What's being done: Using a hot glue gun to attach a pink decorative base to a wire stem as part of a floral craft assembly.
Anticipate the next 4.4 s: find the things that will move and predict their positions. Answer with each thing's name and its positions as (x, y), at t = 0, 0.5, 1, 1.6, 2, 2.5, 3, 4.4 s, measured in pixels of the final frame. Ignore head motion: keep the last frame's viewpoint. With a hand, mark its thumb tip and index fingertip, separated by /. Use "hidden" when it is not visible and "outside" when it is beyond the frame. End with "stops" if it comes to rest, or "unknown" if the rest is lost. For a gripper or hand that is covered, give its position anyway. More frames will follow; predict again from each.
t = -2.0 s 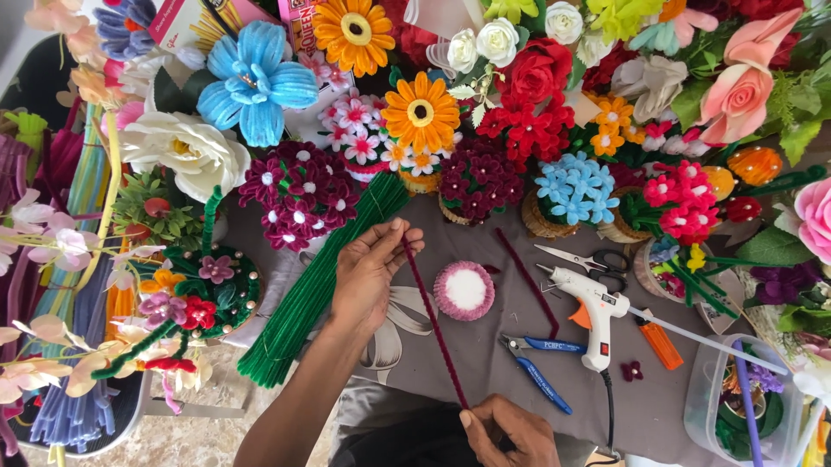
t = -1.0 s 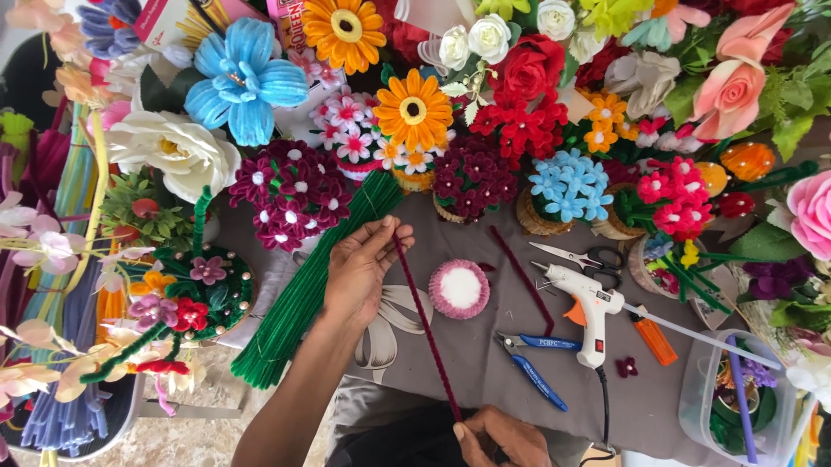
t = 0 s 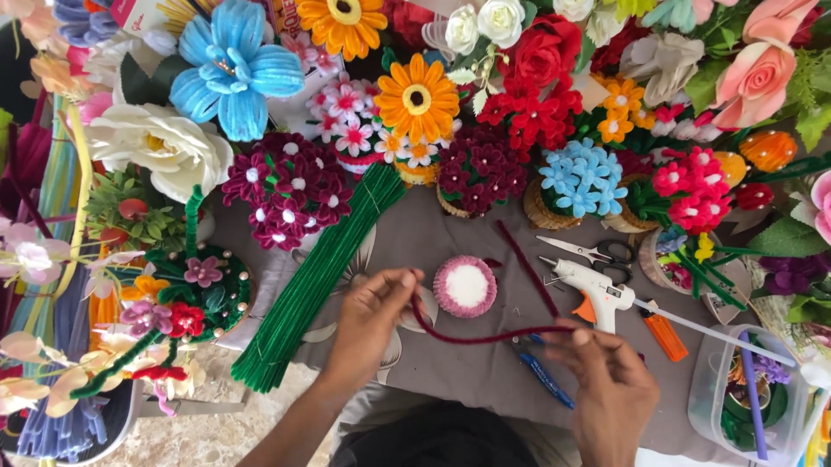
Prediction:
long maroon pipe cleaner: (478, 340) (477, 324) (463, 305) (469, 307) (428, 329) (429, 314) (423, 321) (423, 321)
maroon pipe cleaner: (531, 272) (531, 272) (531, 272) (531, 272) (531, 272) (525, 269) (525, 268) (471, 309)
left hand: (411, 279)/(422, 276) (431, 270)/(436, 263) (442, 248)/(451, 243) (452, 253)/(458, 249) (409, 260)/(409, 251) (411, 259)/(404, 233) (403, 255)/(392, 225) (455, 272)/(475, 273)
right hand: (576, 330)/(572, 336) (524, 269)/(522, 267) (490, 252)/(480, 252) (488, 257)/(483, 258) (491, 326)/(499, 340) (562, 324)/(562, 329) (552, 312)/(565, 332) (496, 359)/(498, 361)

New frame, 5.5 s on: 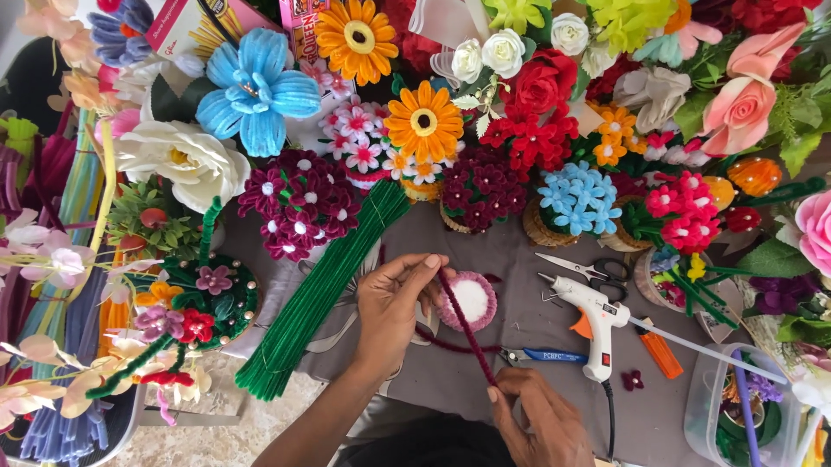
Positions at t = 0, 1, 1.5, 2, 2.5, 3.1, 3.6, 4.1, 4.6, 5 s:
maroon pipe cleaner: (467, 330) (448, 322) (445, 328) (467, 362) (474, 332) (469, 321) (472, 325) (452, 332) (452, 322) (449, 322)
left hand: (434, 261)/(448, 262) (410, 238)/(420, 238) (395, 260)/(413, 260) (421, 297)/(441, 301) (443, 283)/(449, 279) (454, 269)/(467, 268) (449, 267)/(453, 268) (416, 246)/(429, 250) (414, 241)/(426, 245) (413, 238)/(423, 242)
right hand: (492, 392)/(498, 396) (483, 400)/(489, 416) (508, 394)/(506, 386) (530, 349)/(537, 342) (524, 300)/(518, 295) (493, 270)/(483, 269) (511, 287)/(508, 274) (498, 401)/(493, 392) (485, 399)/(488, 411) (480, 399)/(484, 412)

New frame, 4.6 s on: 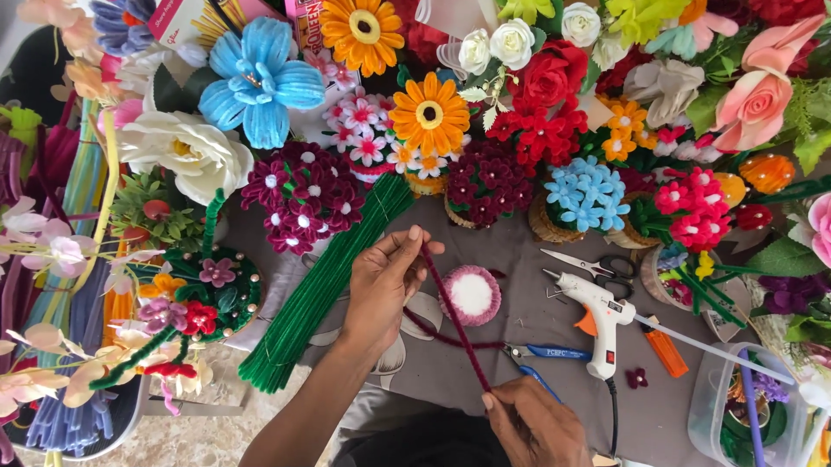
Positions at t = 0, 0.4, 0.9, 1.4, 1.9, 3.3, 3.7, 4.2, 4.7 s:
maroon pipe cleaner: (454, 319) (452, 319) (447, 320) (447, 324) (463, 356) (474, 319) (475, 318) (476, 319) (500, 318)
left hand: (417, 236)/(429, 240) (416, 233)/(426, 237) (409, 229)/(419, 230) (403, 227)/(415, 232) (417, 272)/(434, 281) (463, 263)/(476, 260) (466, 265)/(478, 271) (464, 269)/(473, 278) (441, 259)/(443, 256)
right hand: (487, 397)/(490, 409) (482, 396)/(486, 410) (477, 402)/(484, 425) (484, 406)/(486, 415) (541, 343)/(544, 331) (504, 265)/(489, 258) (490, 261)/(479, 254) (487, 266)/(480, 261) (555, 290)/(559, 264)

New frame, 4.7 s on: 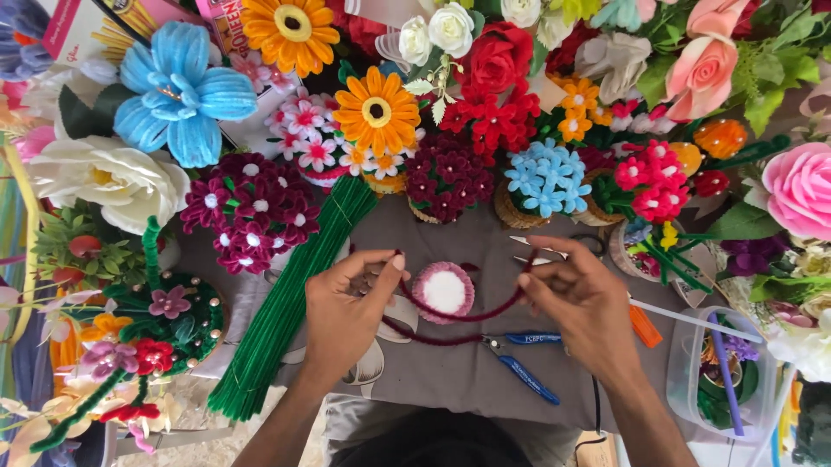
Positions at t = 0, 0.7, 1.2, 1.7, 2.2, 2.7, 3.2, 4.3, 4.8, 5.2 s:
maroon pipe cleaner: (467, 318) (368, 422) (410, 415) (402, 412) (405, 408) (412, 405) (433, 406) (455, 389) (459, 382) (471, 387)
blue-handled wire cutters: (514, 353) (514, 353) (514, 353) (514, 353) (514, 353) (510, 355) (545, 369) (577, 333) (585, 330) (595, 339)
left hand: (401, 264)/(403, 261) (477, 335)/(482, 341) (512, 351)/(513, 363) (508, 354)/(506, 361) (474, 338)/(477, 337) (470, 323)/(478, 330) (488, 320)/(496, 322) (532, 302)/(538, 306) (546, 291)/(552, 300) (556, 295)/(562, 304)
right hand: (520, 282)/(521, 255) (506, 355)/(492, 345) (522, 348)/(508, 347) (513, 353)/(509, 361) (514, 396)/(525, 339) (508, 389)/(525, 337) (537, 393)/(534, 356) (569, 359)/(560, 320) (573, 347)/(573, 319) (578, 357)/(583, 325)

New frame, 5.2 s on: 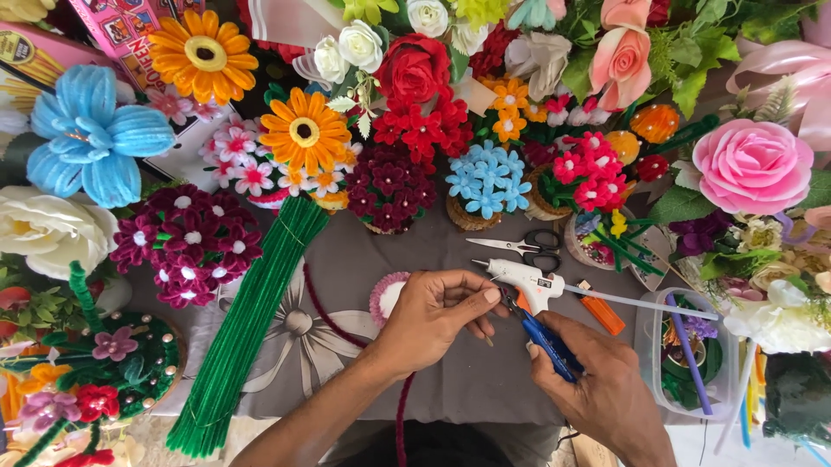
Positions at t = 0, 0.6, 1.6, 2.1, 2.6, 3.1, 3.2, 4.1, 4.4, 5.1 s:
long maroon pipe cleaner: (344, 333) (344, 333) (344, 333) (305, 338) (344, 327) (350, 322) stops
maroon pipe cleaner: (404, 396) (317, 336) stops
blue-handled wire cutters: (539, 332) (506, 345) (467, 338) stops
white hot glue gun: (534, 282) (534, 282) (534, 282) (534, 282) (534, 282) (534, 282) (531, 282) (575, 304) (645, 300) (664, 268)
round pink base with white center: (388, 297) (388, 297) (388, 297) (388, 297) (388, 297) (388, 297) (388, 297) (408, 291) (411, 287) (524, 382)
left hand: (498, 292)/(506, 301) (357, 248)/(361, 245) (324, 277)/(323, 265) unknown
right hand: (532, 351)/(538, 318) (505, 369)/(522, 332) (424, 359)/(430, 329) (401, 369)/(401, 360) (403, 377)/(407, 367) (525, 319)/(550, 321) (524, 318)/(543, 321) (566, 334)/(571, 326) (616, 316)/(595, 334) (645, 296)/(613, 274)

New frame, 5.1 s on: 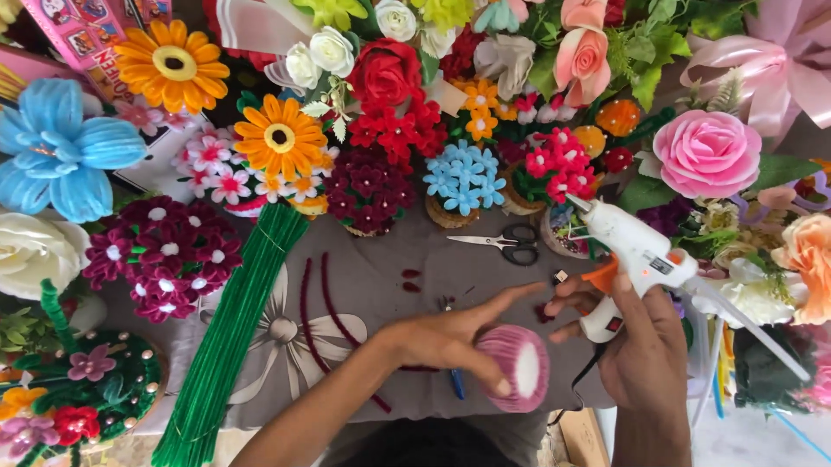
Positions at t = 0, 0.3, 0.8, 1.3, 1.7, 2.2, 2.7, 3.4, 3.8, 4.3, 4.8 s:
white hot glue gun: (636, 250) (647, 242) (817, 353) (691, 302) (582, 310) (560, 314) (534, 320) (526, 311) (524, 310) (519, 309) (519, 304)
round pink base with white center: (513, 368) (537, 359) (481, 302) (460, 302) (441, 277) (446, 266) (431, 261) (433, 254) (433, 254) (425, 253) (423, 250)
left hand: (503, 384)/(544, 287) (541, 364)/(565, 355) (497, 313)/(493, 301) (456, 305)/(476, 265) (423, 258)/(452, 263) (432, 247)/(447, 233) (420, 259)/(435, 232) (417, 254)/(425, 226) stops
right hand: (621, 278)/(590, 259) (637, 276)/(604, 272) outside/(803, 344) (659, 317)/(626, 303) (559, 317)/(555, 292) (545, 322)/(530, 303) (523, 329)/(510, 316) (513, 324)/(506, 316) (511, 322)/(507, 309) (505, 319)/(505, 303) (505, 318)/(506, 297)

